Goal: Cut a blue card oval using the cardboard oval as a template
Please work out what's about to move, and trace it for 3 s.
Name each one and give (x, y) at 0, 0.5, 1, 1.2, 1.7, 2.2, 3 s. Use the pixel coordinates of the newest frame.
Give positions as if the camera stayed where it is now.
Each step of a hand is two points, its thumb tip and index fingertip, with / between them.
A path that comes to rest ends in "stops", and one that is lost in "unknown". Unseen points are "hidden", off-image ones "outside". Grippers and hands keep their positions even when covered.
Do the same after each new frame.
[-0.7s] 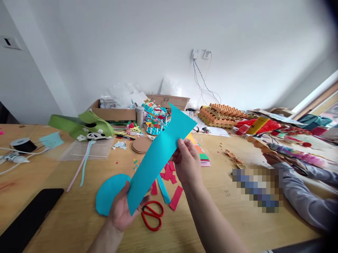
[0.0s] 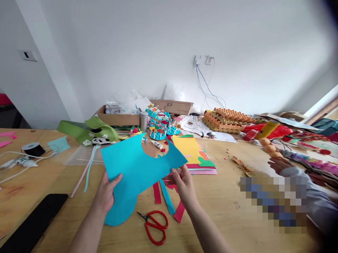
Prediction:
blue card sheet with oval cutout: (135, 169) (139, 173) (138, 170) (137, 172) (137, 179) (131, 180) (126, 168)
left hand: (124, 173)/(117, 163) (125, 177)/(124, 172) (125, 179)/(122, 172) (123, 181)/(121, 173) (125, 185)/(120, 176) (121, 187)/(119, 175) (121, 180)/(120, 172)
right hand: (171, 169)/(173, 169) (160, 173)/(161, 172) unknown

